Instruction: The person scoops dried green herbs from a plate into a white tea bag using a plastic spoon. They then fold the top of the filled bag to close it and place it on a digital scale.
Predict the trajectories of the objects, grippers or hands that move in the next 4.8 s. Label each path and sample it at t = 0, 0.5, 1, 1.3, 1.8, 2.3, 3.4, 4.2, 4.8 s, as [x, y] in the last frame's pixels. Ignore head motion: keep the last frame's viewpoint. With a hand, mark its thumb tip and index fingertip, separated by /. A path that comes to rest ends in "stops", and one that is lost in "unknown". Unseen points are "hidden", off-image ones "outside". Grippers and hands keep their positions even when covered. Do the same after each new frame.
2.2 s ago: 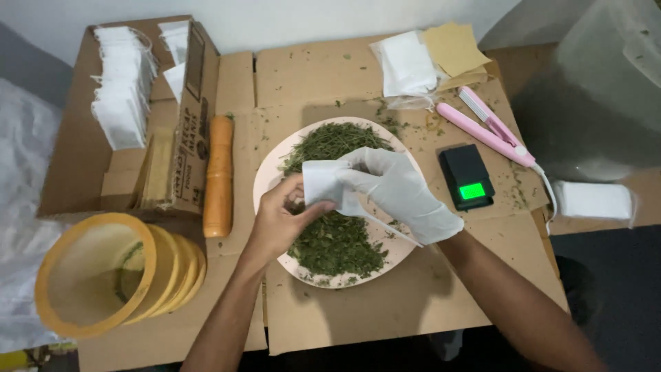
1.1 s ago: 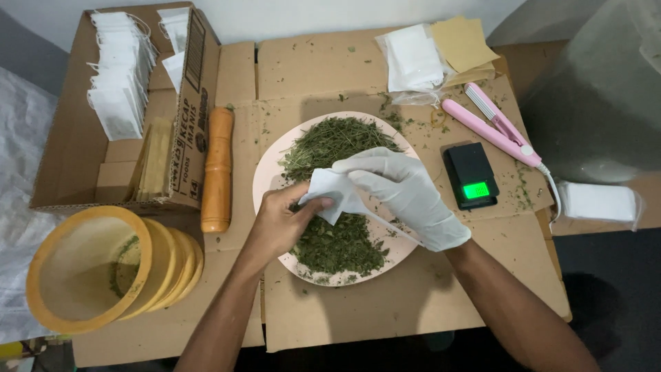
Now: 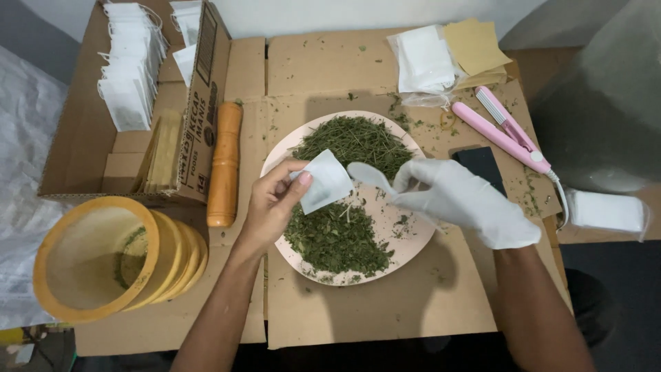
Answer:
white tea bag: [323, 181] [323, 184] [327, 192] [333, 195] [339, 201] [340, 207] [337, 205] stops
white plastic spoon: [390, 190] [399, 183] [387, 199] [382, 200] [377, 206] [379, 216] [378, 210] [372, 203] [378, 210]
left hand: [304, 176]/[313, 166] [305, 179]/[311, 165] [315, 184]/[317, 162] [321, 191]/[305, 144] [330, 197]/[331, 168] [331, 207]/[334, 173] [330, 200]/[333, 169] [325, 197]/[325, 168] [324, 196]/[328, 166]
right hand: [394, 209]/[397, 199] [397, 201]/[398, 183] [394, 218]/[389, 201] [388, 214]/[382, 199] [378, 222]/[372, 205] [389, 231]/[379, 217] [391, 217]/[378, 207] [379, 210]/[370, 198] [384, 221]/[373, 208]

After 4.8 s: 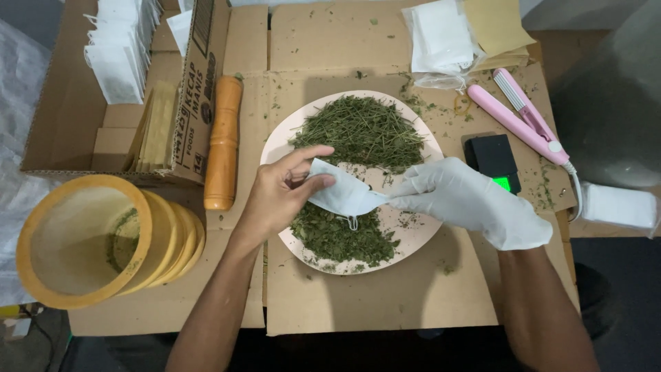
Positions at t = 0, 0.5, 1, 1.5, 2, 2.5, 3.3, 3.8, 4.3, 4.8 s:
white tea bag: [339, 189] [332, 183] [319, 166] [343, 166] [350, 160] [351, 159] [350, 163] [349, 167] [354, 169] [359, 167]
white plastic spoon: [385, 197] [397, 189] [389, 177] [374, 182] [380, 179] [387, 181] [382, 182] [372, 187] [391, 185] [408, 183]
left hand: [330, 180]/[334, 149] [325, 176]/[327, 144] [310, 159]/[304, 141] [323, 168]/[323, 163] [329, 178]/[335, 165] [334, 177]/[338, 171] [333, 177]/[338, 173] [329, 179]/[337, 174] [325, 180]/[337, 173] [338, 186]/[341, 173]
right hand: [392, 209]/[381, 195] [411, 197]/[406, 196] [396, 196]/[389, 180] [366, 160]/[364, 149] [368, 155]/[372, 140] [389, 144]/[385, 130] [382, 172]/[382, 142] [369, 193]/[367, 143] [366, 185]/[366, 169] [352, 200]/[348, 179]

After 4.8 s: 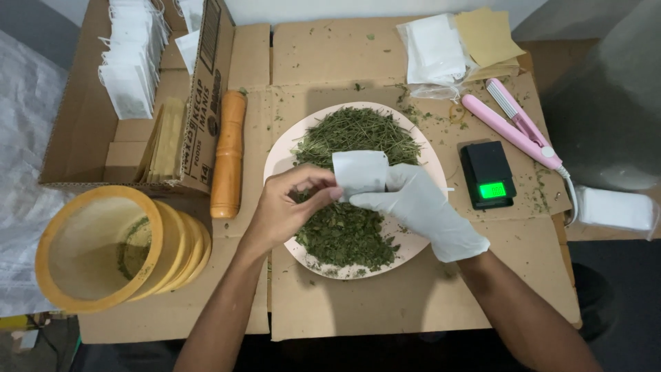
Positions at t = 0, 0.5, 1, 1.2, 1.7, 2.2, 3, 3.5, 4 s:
white tea bag: [359, 175] [366, 180] [366, 177] [365, 180] [352, 174] [354, 185] [499, 146] [489, 150] [489, 150]
white plastic spoon: [407, 189] [408, 190] [408, 190] [408, 189] [408, 190] [413, 188] [421, 186] stops
left hand: [339, 193]/[341, 181] [340, 194]/[340, 189] [338, 192]/[338, 186] [341, 195]/[339, 186] [336, 189]/[336, 189] [345, 206]/[342, 207] [474, 155]/[464, 160] [445, 162]/[435, 140] [450, 170]/[445, 147]
right hand: [353, 207]/[348, 186] [359, 207]/[353, 185] [361, 201]/[356, 184] [356, 204]/[349, 186] [364, 188]/[365, 178] [359, 167]/[358, 153] [513, 131]/[517, 117] [525, 142]/[544, 148] [509, 137]/[537, 158]

